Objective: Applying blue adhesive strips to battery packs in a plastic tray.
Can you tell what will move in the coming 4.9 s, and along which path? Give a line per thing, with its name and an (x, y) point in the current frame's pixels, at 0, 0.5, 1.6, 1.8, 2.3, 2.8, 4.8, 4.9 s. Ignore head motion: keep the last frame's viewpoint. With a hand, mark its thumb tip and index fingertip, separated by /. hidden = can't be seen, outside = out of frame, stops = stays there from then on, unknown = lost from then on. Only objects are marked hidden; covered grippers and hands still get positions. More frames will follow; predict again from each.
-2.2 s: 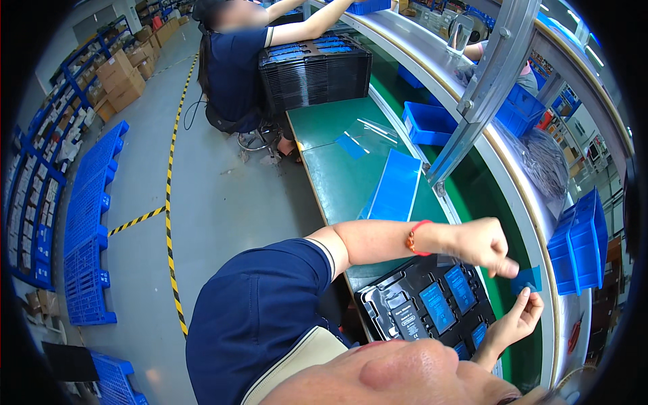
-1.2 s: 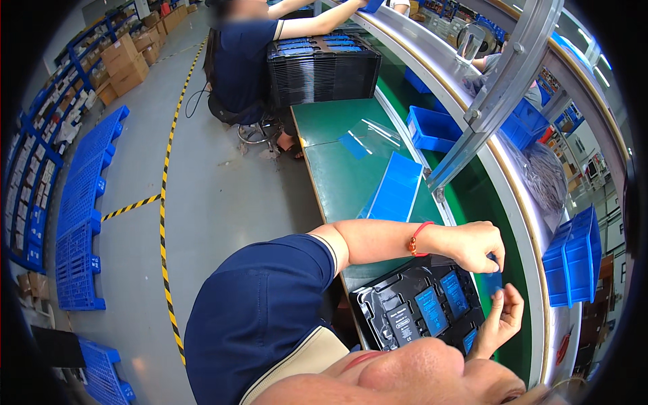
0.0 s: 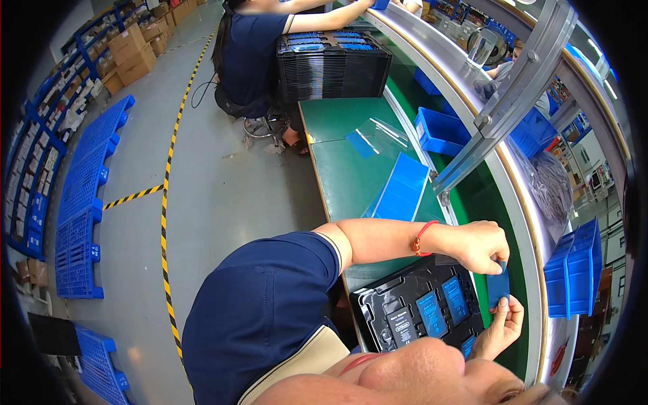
blue adhesive strip: (498, 286) (508, 299) (406, 329) stops
left hand: (493, 273)/(495, 268) (507, 215)/(506, 212) unknown
right hand: (505, 297)/(504, 301) (511, 322)/(511, 323) (421, 343)/(421, 352) (420, 343)/(421, 352) (414, 343)/(415, 350) (422, 339)/(447, 342) (325, 381)/(322, 379) (326, 381)/(323, 379)

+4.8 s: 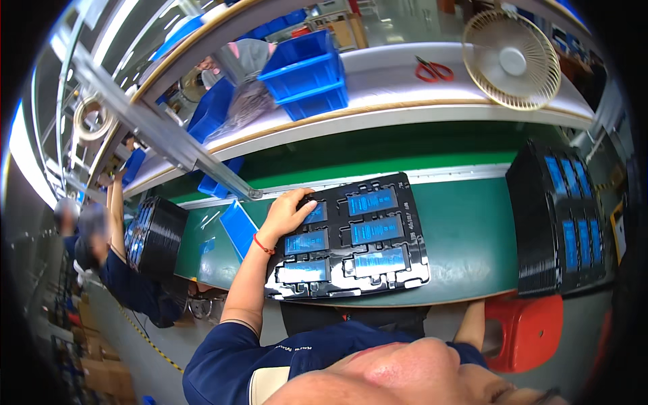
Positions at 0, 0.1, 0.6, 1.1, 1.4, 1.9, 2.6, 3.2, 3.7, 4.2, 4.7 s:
blue adhesive strip: (304, 270) (304, 270) (304, 270) (304, 270) (304, 270) (311, 269) (333, 250) (576, 284) (577, 251) (578, 241) (578, 233)
black plastic tray of batteries: (344, 238) (344, 238) (349, 241) (356, 230) (356, 230) (354, 230) (380, 214) (580, 232) (582, 216) (581, 209) (580, 202)
left hand: (311, 205)/(308, 193) (313, 205)/(310, 194) (321, 205)/(318, 188) (326, 205)/(324, 187) (327, 203)/(324, 186) (327, 203)/(325, 185) (262, 238)/(252, 229) (267, 252)/(252, 238) (264, 251)/(251, 236) (260, 250)/(249, 236) (259, 257)/(251, 245)
right hand: (443, 325)/(441, 327) (437, 327)/(436, 328) (444, 274)/(443, 275) (444, 232)/(450, 220) (436, 227)/(443, 216) (438, 217)/(438, 207) (469, 219)/(460, 201) (589, 308)/(597, 297) (590, 278)/(595, 273) unknown

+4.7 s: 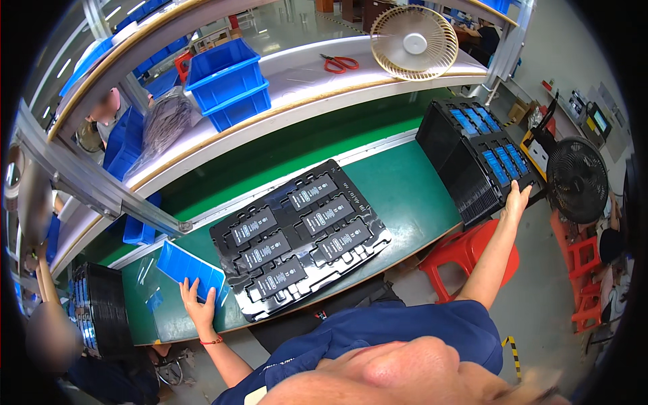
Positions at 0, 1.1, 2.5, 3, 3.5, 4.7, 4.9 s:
black plastic tray of batteries: (488, 145) (490, 140) (473, 143) stops
clear backing sheet with blue strips: (191, 270) (191, 270) (251, 187) (255, 192) (200, 179) stops
blue adhesive strip: hidden hidden hidden (231, 209) (257, 221) stops
left hand: (209, 290)/(196, 281) (210, 286)/(201, 277) (216, 197)/(200, 188) (212, 192)/(223, 179) (162, 198)/(149, 181) (162, 201)/(156, 186) (163, 201)/(157, 186)
right hand: (514, 179)/(528, 183) (522, 172)/(544, 169) (251, 188)/(249, 182) (255, 201)/(246, 200) (269, 206)/(275, 204) (268, 211)/(275, 208) (269, 212)/(275, 210)

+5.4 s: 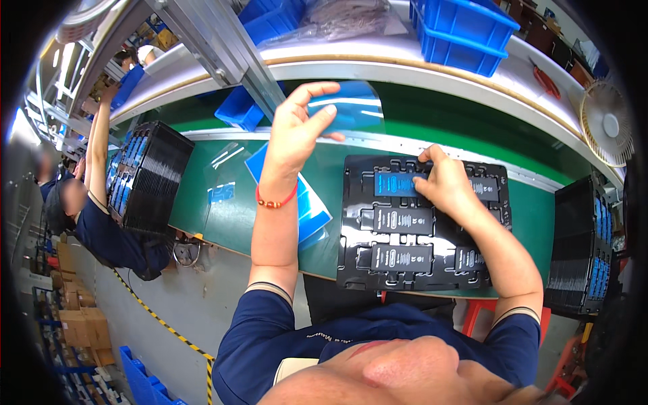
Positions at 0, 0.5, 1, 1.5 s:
clear backing sheet with blue strips: (346, 108) (401, 155) (386, 125) (337, 108)
blue adhesive strip: hidden (411, 157) (425, 159) (479, 181)
left hand: (335, 109)/(337, 86) (406, 165)/(416, 133) (410, 164)/(400, 159) (329, 114)/(327, 85)
right hand: (419, 178)/(425, 162) (430, 168)/(433, 154) (447, 158)/(452, 157) (493, 175)/(498, 179)

